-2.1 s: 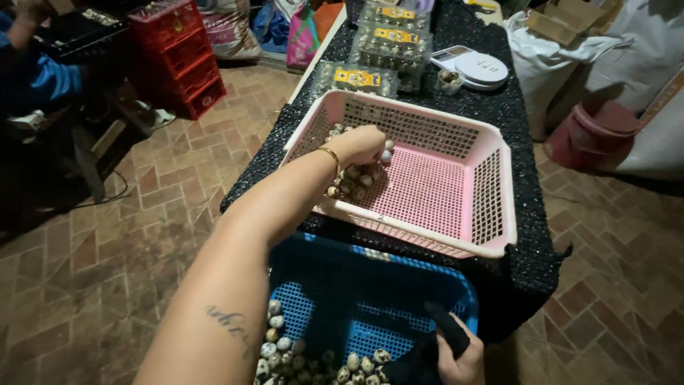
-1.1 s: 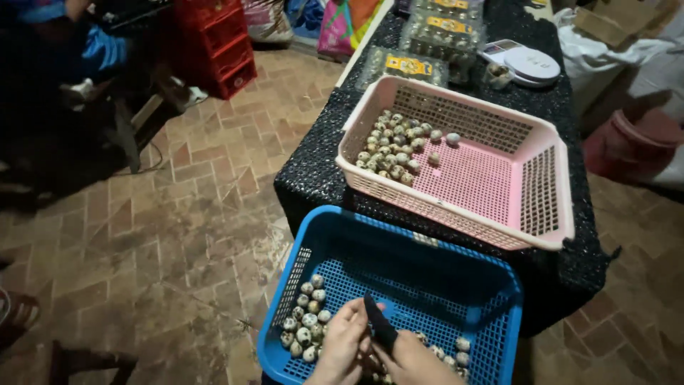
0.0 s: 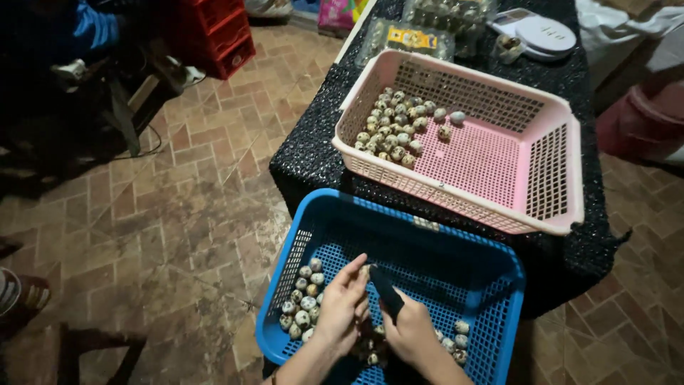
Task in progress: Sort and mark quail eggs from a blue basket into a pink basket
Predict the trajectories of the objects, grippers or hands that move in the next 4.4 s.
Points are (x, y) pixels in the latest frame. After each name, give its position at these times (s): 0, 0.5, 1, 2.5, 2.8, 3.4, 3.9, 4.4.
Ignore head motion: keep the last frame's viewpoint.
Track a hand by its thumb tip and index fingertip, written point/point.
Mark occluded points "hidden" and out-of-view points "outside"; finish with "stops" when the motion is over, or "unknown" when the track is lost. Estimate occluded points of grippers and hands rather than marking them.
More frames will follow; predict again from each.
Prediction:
speckled quail egg: (366, 272) (367, 277) (371, 277) (376, 280) (374, 281) (373, 276) (377, 284) (372, 282)
left hand: (364, 274)/(365, 257) (363, 275)/(370, 260) (368, 280)/(373, 263) (370, 278)/(376, 269) stops
right hand: (382, 307)/(381, 305) (389, 308)/(382, 296) (391, 310)/(390, 289) (394, 310)/(387, 304) (394, 305)/(386, 287) (390, 307)/(382, 300) (390, 303)/(386, 294) (387, 304)/(384, 291)

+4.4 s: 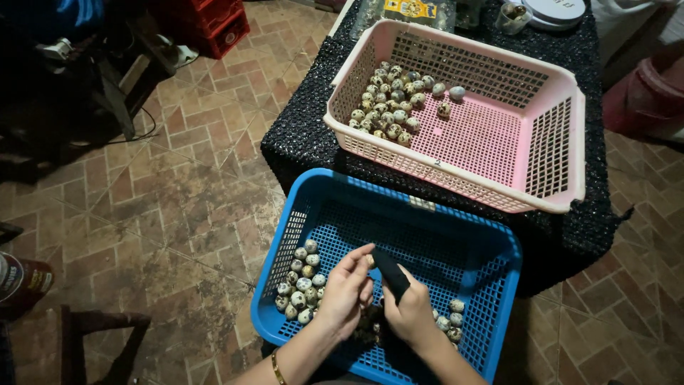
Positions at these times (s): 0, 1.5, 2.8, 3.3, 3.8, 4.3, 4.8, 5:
black cloth: (391, 275) (382, 282) (384, 280) (382, 282) (383, 277) (385, 276) (400, 283) (445, 305)
speckled quail egg: (369, 261) (361, 267) (367, 263) (360, 254) (369, 255) (372, 253) (352, 245) (339, 157)
left hand: (367, 258)/(374, 248) (361, 258)/(374, 246) (364, 260)/(378, 260) (353, 251)/(366, 242) (366, 261)/(375, 256) (367, 260)/(377, 255) (346, 234)/(358, 241) (347, 161)/(339, 146)
right hand: (383, 283)/(381, 270) (378, 290)/(370, 271) (379, 287)/(374, 265) (376, 289)/(370, 270) (376, 285)/(369, 271) (377, 285)/(372, 264) (394, 292)/(389, 278) (441, 289)/(443, 285)

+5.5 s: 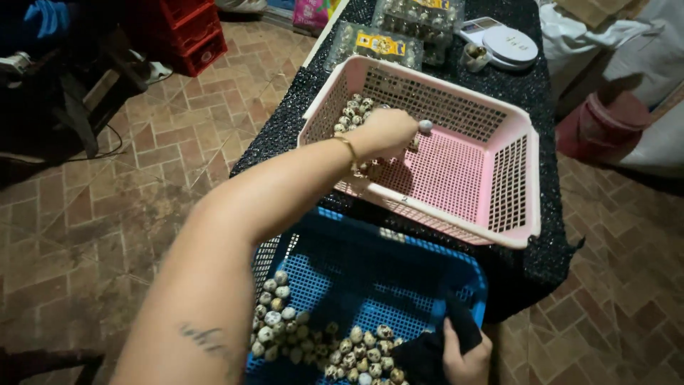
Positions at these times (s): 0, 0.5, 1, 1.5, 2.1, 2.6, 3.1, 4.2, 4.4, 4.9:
black cloth: (444, 340) (440, 337) (351, 336) (345, 319) (351, 317) (361, 319) (358, 315) (450, 344) (450, 346) (450, 352)
speckled quail egg: (354, 163) (389, 143) stops
speckled quail egg: hidden hidden (328, 306) (331, 296) (335, 307) (345, 305) (337, 299) (229, 268) (234, 268) (228, 269)
left hand: (405, 154)/(400, 140) (383, 135)/(409, 104) (325, 307)/(328, 297) (332, 304)/(336, 285) (338, 311)/(338, 294) (350, 308)/(351, 291) (338, 299)/(339, 288) (217, 260)/(239, 262) (219, 260)/(242, 263) (214, 261)/(236, 262)
right hand: (448, 321)/(450, 316) (441, 320)/(441, 320) (357, 352)/(348, 330) (331, 331)/(334, 304) (344, 329)/(339, 310) (352, 330)/(351, 315) (349, 328)/(353, 327) (459, 320)/(471, 333) (460, 320)/(471, 317) (462, 317)/(476, 308)

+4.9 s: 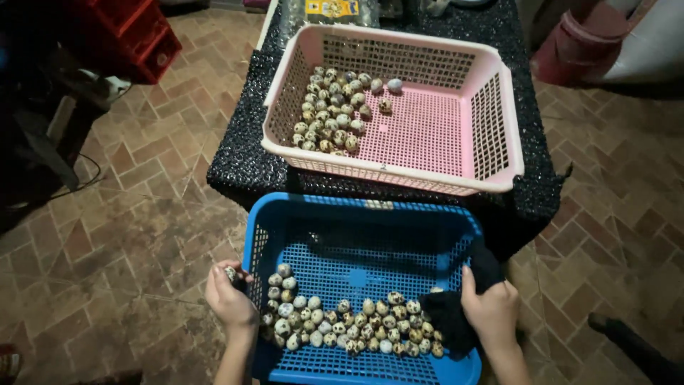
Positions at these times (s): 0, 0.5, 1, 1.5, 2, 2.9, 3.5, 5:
black cloth: (462, 305) (461, 305) (462, 305) (458, 304) (447, 287) (358, 275) (366, 276) (368, 275)
speckled quail egg: (231, 274) (231, 274) (231, 275) (234, 268) (269, 265) (335, 259) (346, 263) (344, 261)
left hand: (215, 269)/(238, 265) (215, 268)/(239, 266) (214, 270)/(237, 268) (222, 262)/(235, 258) (246, 273)/(255, 265) (339, 264)/(339, 246) (345, 267)/(350, 249) (342, 263)/(348, 245)
right hand: (468, 270)/(480, 258) (467, 272)/(484, 288) (468, 273)/(480, 280) (462, 270)/(472, 275) (440, 276)/(450, 258) (368, 292)/(354, 276) (377, 291)/(368, 282) (376, 292)/(366, 278)

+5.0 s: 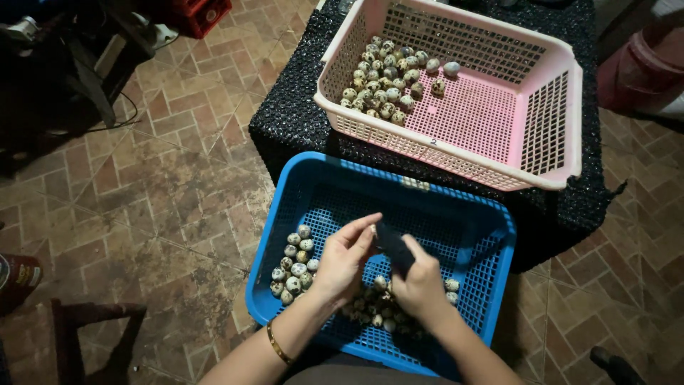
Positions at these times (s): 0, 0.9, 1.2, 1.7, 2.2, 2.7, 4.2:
black cloth: (394, 249) (423, 283) (462, 290) (518, 307) (565, 321) (407, 307) (411, 311)
speckled quail egg: (374, 230) (366, 185) (428, 93) hidden hidden hidden hidden
left hand: (373, 231)/(380, 216) (372, 188)/(375, 174) (432, 110)/(435, 107) (395, 62)/(412, 59) (271, 294)/(264, 259) (308, 301)/(303, 279) (309, 300)/(306, 297)
right hand: (399, 268)/(392, 252) (426, 282)/(422, 253) (467, 286)/(462, 272) unknown

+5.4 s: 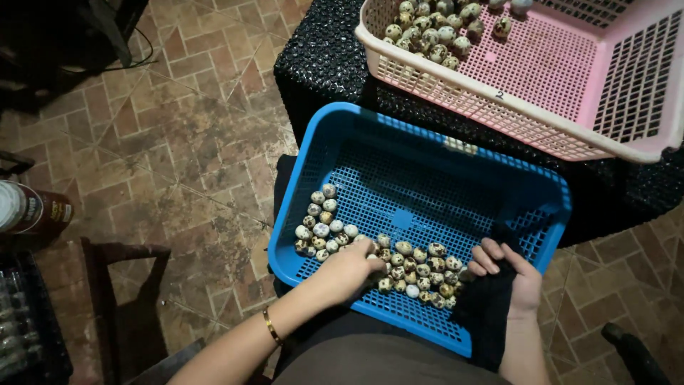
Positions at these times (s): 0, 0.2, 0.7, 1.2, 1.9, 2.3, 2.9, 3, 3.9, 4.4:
black cloth: (487, 305) (486, 304) (486, 306) (483, 305) (480, 304) (480, 306) (477, 304) (476, 305) (406, 240) (411, 240)
speckled quail egg: hidden hidden hidden hidden hidden hidden (387, 242) (379, 234) (388, 226) (387, 227)
left hand: (367, 278)/(382, 267) (360, 266)/(375, 260) (444, 346)/(377, 328) outside/(472, 378) (356, 249)/(370, 240) (381, 269)/(391, 255) (395, 244)/(387, 244) (383, 224)/(386, 234) (383, 224)/(389, 212) (392, 228)/(392, 214)
right hand: (502, 246)/(504, 259) (500, 246)/(503, 258) (500, 246)/(502, 259) (499, 246)/(502, 259) (495, 249)/(497, 262) (493, 249)/(495, 262) (488, 248)/(487, 253) (486, 248)/(482, 256) (396, 255)/(398, 241) (407, 251)/(402, 235)

